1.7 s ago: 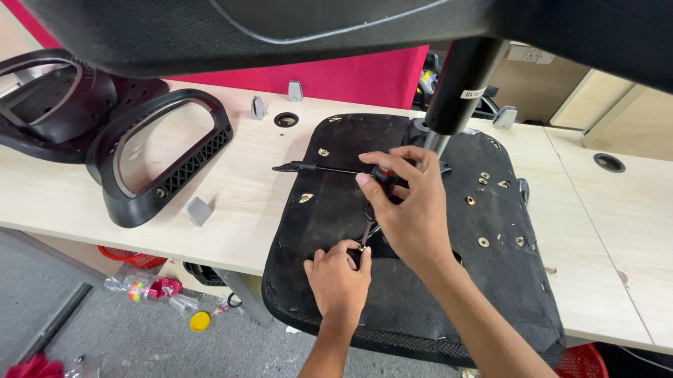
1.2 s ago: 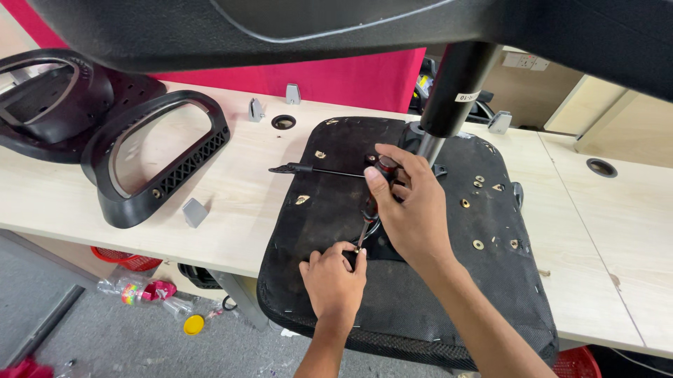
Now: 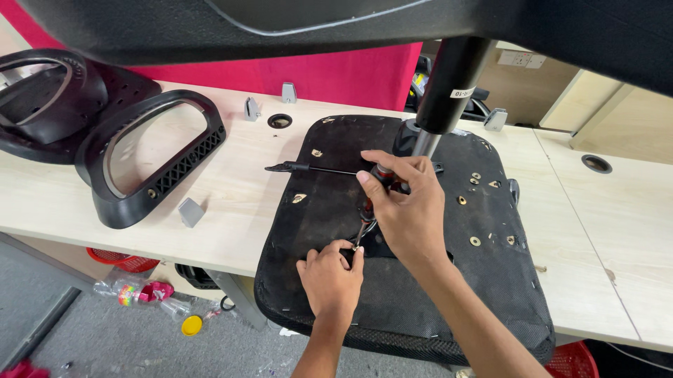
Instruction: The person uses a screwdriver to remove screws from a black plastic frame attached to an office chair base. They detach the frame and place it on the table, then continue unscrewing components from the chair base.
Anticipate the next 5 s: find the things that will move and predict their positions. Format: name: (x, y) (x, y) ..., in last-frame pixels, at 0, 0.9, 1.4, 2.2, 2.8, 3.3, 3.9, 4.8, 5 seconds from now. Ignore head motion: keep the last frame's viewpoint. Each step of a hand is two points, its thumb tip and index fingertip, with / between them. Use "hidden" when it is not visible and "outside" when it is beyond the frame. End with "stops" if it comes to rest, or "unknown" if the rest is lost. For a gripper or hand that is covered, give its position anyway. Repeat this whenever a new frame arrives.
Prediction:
right hand: (363, 177)/(364, 155) (380, 182)/(373, 157) (390, 178)/(376, 150) (356, 188)/(353, 167) (363, 178)/(364, 162) (365, 184)/(366, 164) (371, 183)/(374, 158) (382, 183)/(374, 156) (372, 188)/(364, 164)

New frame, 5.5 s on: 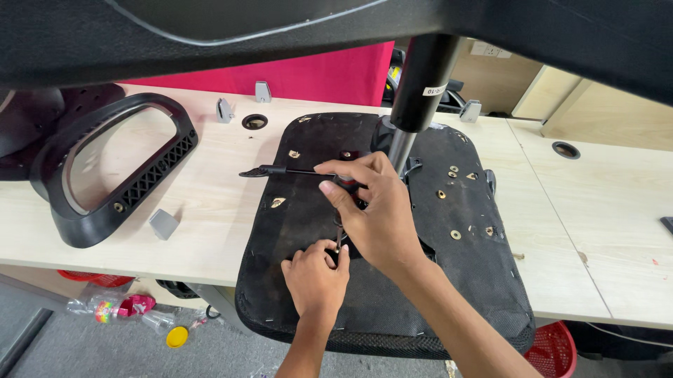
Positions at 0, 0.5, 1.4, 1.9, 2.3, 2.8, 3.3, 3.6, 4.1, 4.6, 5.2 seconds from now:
red and black screwdriver: (342, 210) (342, 210) (347, 202) (349, 201) (354, 205) (351, 199) (349, 199) (347, 202) (343, 203) (344, 201) (361, 199)
right hand: (323, 190)/(317, 169) (328, 186)/(322, 168) (350, 175)/(338, 153) (357, 178)/(340, 153) (350, 171)/(348, 156) (350, 177)/(358, 152) (355, 173)/(346, 154) (344, 176)/(348, 153) (337, 181)/(336, 157) (355, 172)/(336, 151) (368, 169)/(366, 149)

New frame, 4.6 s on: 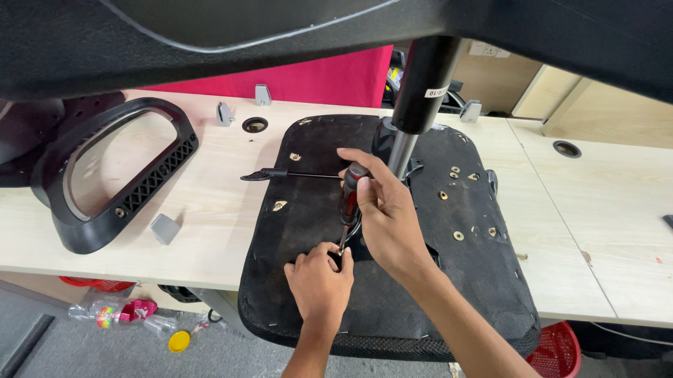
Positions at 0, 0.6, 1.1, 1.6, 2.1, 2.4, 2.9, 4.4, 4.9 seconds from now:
red and black screwdriver: (349, 205) (366, 202) (351, 207) (348, 206) (350, 209) (351, 205) (355, 206) (365, 216) (350, 207)
right hand: (360, 176)/(341, 155) (373, 173)/(371, 153) (344, 182)/(344, 162) (343, 185)/(339, 168) (345, 186)/(343, 171) (347, 182)/(345, 166) (357, 175)/(361, 166) (355, 184)/(359, 167) (348, 183)/(336, 162)

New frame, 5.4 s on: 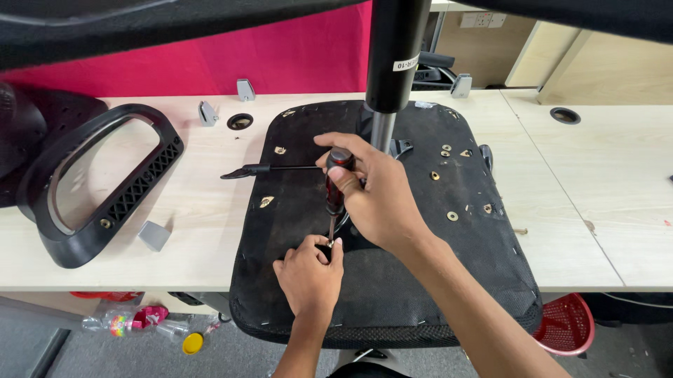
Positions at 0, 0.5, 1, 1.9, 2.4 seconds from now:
red and black screwdriver: (334, 193) (325, 187) (315, 186) (312, 187) (319, 184)
right hand: (331, 167)/(320, 138) (303, 164)/(304, 136) (306, 163)/(283, 142) (289, 167)/(287, 147) (300, 166)/(301, 144)

